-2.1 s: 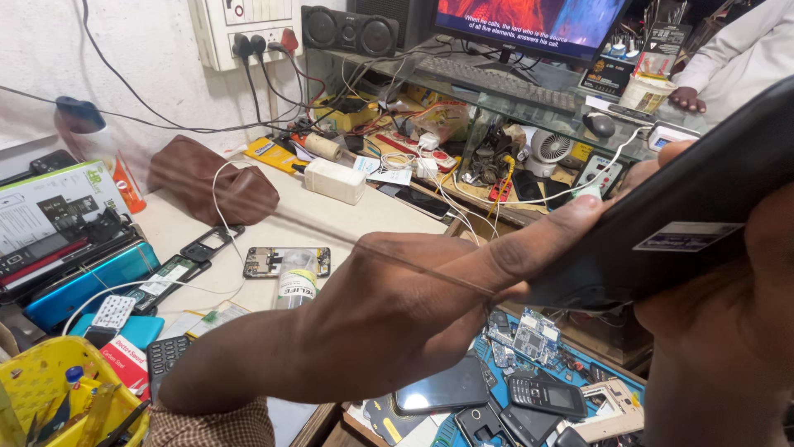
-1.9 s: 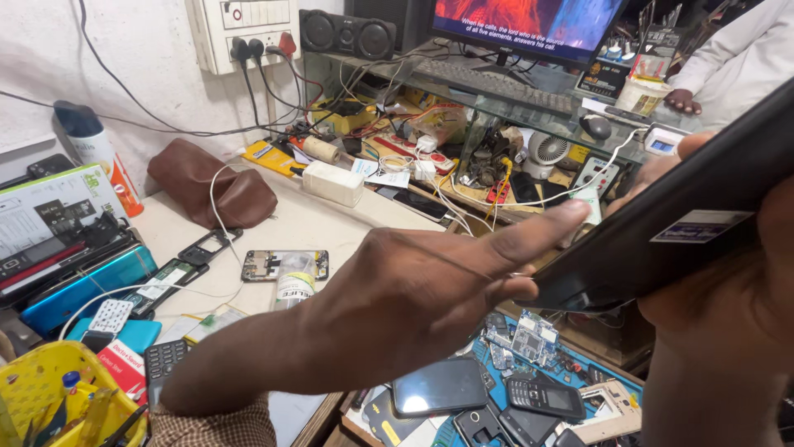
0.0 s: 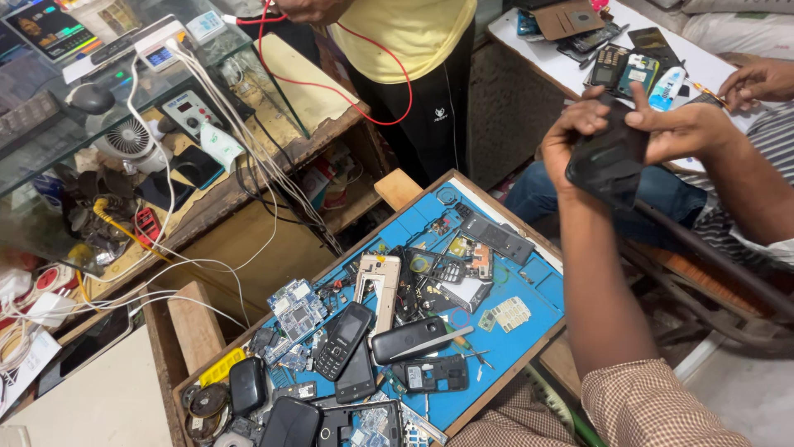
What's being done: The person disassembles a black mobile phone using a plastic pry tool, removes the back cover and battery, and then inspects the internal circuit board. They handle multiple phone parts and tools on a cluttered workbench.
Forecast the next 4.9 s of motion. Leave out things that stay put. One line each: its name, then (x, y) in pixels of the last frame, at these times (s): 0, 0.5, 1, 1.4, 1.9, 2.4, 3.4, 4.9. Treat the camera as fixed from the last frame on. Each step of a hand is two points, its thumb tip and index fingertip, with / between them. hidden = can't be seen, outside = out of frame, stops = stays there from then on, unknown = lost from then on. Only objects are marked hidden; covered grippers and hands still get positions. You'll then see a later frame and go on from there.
black smartphone with sticker: (610, 151) (691, 135) (691, 135) (691, 135) hidden hidden hidden hidden
metal tweezers: (433, 343) (433, 343) (433, 343) (430, 349) (425, 358) (421, 366) hidden (437, 328)
black inner phone housing: (431, 374) (431, 374) (431, 374) (431, 374) (431, 374) (431, 374) (431, 374) (486, 384)
right hand: (632, 97)/(602, 88) (650, 104)/(642, 94) (388, 244)/(388, 259) (387, 348)/(395, 341) (407, 331)/(411, 323) (432, 362)/(439, 332) (429, 347)/(420, 333) (436, 317)/(446, 334)

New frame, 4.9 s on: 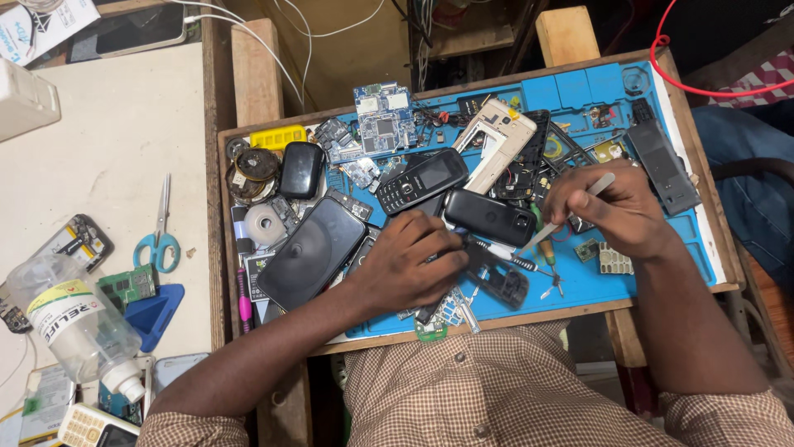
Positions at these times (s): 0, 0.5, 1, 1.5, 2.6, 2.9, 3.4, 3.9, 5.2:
metal tweezers: (569, 210) (563, 212) (545, 218) hidden hidden hidden hidden (533, 223) (547, 198)
black inner phone housing: (491, 274) (474, 242) (476, 247) (474, 251) (478, 250) (482, 245) (481, 266) (497, 281) (459, 220)
rounded black phone back cover: (490, 217) (490, 217) (490, 217) (490, 217) (491, 199) (492, 200) (477, 224) stops
left hand: (458, 274)/(463, 259) (444, 256)/(449, 240) (440, 252)/(443, 239) (450, 269)/(440, 244) (474, 275)/(458, 251) (471, 273)/(455, 252) (480, 285)/(449, 268) (486, 270)/(489, 268) (447, 214)/(448, 217)
right hand: (576, 198)/(563, 220) (572, 192)/(558, 214) (529, 211)/(530, 222) (523, 228)/(523, 225) (515, 225)/(515, 220) (528, 208)/(529, 211) (543, 203)/(536, 228) (538, 152)/(536, 192) (587, 167)/(562, 195)

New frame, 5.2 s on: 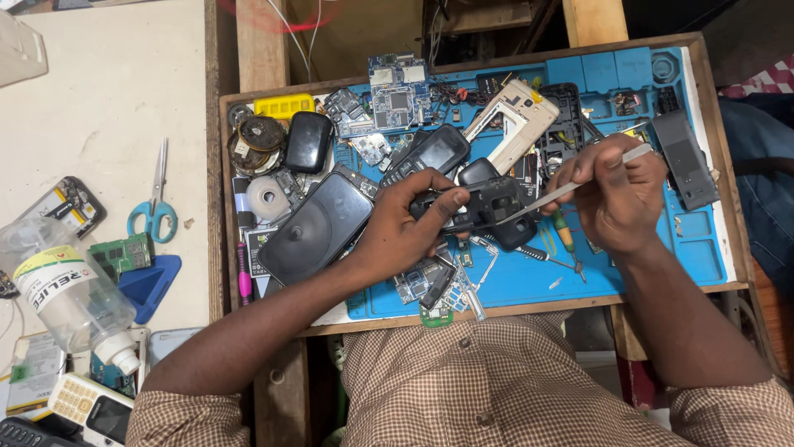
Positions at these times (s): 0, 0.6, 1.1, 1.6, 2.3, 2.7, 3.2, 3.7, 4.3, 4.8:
metal tweezers: (571, 187) (570, 186) (573, 182) (575, 177) (570, 202) (584, 172) (573, 165) (528, 181) (495, 202) (509, 183)
black inner phone housing: (471, 205) (468, 202) (467, 200) (461, 196) (461, 191) (465, 195) (468, 193) (470, 195) (465, 208) (447, 163)
left hand: (462, 198)/(461, 201) (457, 192)/(456, 200) (453, 191)/(452, 200) (439, 179)/(447, 201) (449, 196)/(446, 201) (452, 197)/(450, 203) (449, 198)/(450, 205) (451, 194)/(449, 205) (457, 203)/(448, 211) (422, 172)/(430, 171)
right hand: (615, 156)/(584, 184) (622, 157)/(590, 182) (628, 158)/(593, 180) (626, 164)/(592, 182) (593, 200)/(579, 198) (633, 151)/(596, 172) (623, 138)/(588, 165) (548, 209)/(550, 200) (510, 213)/(505, 210) (542, 185)/(525, 168)

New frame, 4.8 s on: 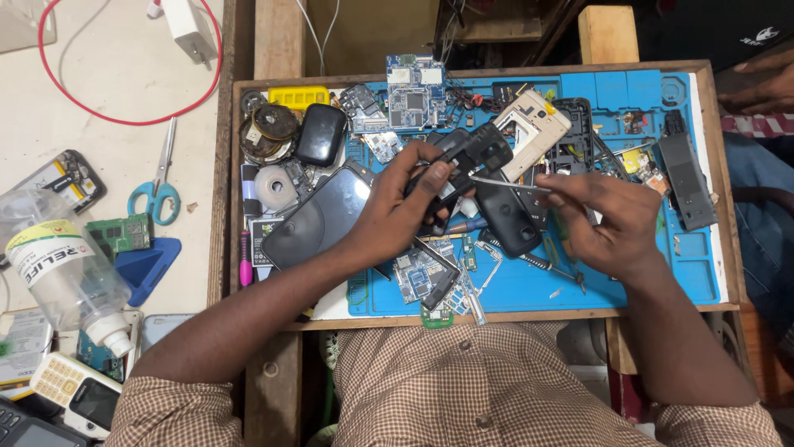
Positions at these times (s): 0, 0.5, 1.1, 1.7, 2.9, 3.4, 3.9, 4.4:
metal tweezers: (527, 187) (542, 179) (534, 185) (534, 184) (531, 194) (517, 200) (506, 206) (535, 179)
black inner phone housing: (468, 163) (446, 180) (448, 178) (452, 182) (453, 192) (462, 197) (455, 200) (456, 201)
left hand: (444, 169)/(449, 170) (445, 179)/(446, 160) (454, 183)/(461, 165) (462, 190)/(465, 175) (461, 196)/(477, 194) (465, 205)/(485, 191) (479, 223)/(474, 206) (469, 203)/(473, 206)
right hand: (560, 191)/(545, 173) (570, 183)/(558, 172) (566, 190)/(554, 181) (572, 193)/(555, 183) (560, 190)/(545, 189) (552, 197)/(535, 192) (535, 205)/(522, 200) (558, 182)/(550, 175)

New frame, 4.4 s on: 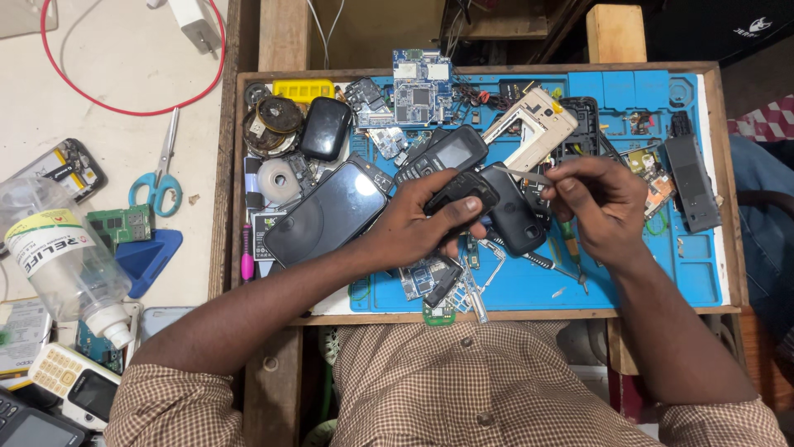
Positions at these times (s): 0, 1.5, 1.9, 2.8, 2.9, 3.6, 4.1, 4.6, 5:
metal tweezers: (541, 179) (542, 170) (541, 169) (578, 179) (585, 180) hidden hidden hidden hidden
black inner phone housing: (462, 199) (462, 201) (463, 206) (495, 269) (500, 277) (488, 281) stops
black keypad phone: (442, 158) (442, 158) (442, 158) (442, 158) (442, 158) (442, 158) (449, 183) (464, 184) (429, 189)
left hand: (475, 201)/(478, 204) (469, 201)/(480, 198) (473, 207)/(476, 211) (490, 280)/(510, 246) (489, 291)/(501, 256) (458, 259)/(443, 239) (464, 220)/(464, 169) (469, 192)/(477, 158) (455, 183)/(457, 137)
right hand: (565, 182)/(556, 174) (568, 175)/(561, 166) (567, 175)/(558, 167) (564, 174)/(555, 159) (566, 173)/(558, 159) (550, 174)/(544, 192) (502, 167)/(501, 173) (514, 172)/(515, 175) (523, 192)/(520, 189)

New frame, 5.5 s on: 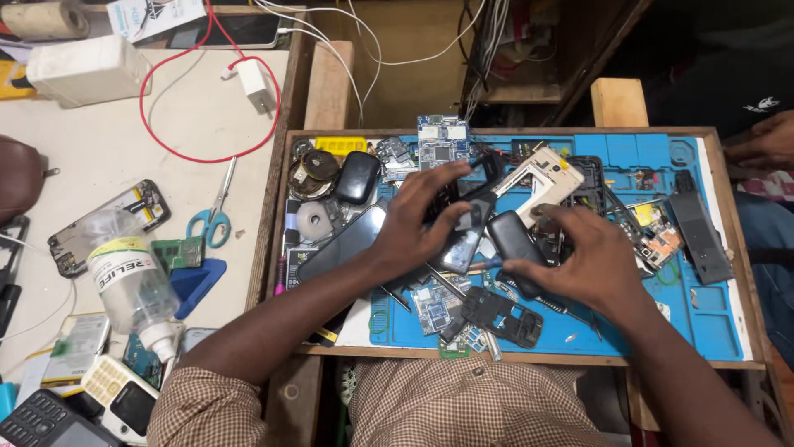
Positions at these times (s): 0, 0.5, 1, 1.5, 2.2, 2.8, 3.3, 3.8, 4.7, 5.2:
rounded black phone back cover: (519, 252) (560, 221) (568, 218) (567, 226) stops
black keypad phone: (464, 181) (472, 195) (493, 258) stops
small gray touchscreen phone: (465, 233) (468, 234) (473, 202) stops
left hand: (468, 208)/(464, 167) (475, 214)/(475, 178) (493, 282)/(508, 254) (490, 270)/(496, 255) stops
right hand: (510, 273)/(543, 215) (546, 242)/(574, 199) (574, 211)/(581, 195) (750, 176)/(780, 161) (604, 176)/(620, 156) (626, 282)/(624, 209) (603, 276)/(635, 182) (605, 266)/(634, 186) (610, 275)/(627, 175) (609, 272)/(624, 171)

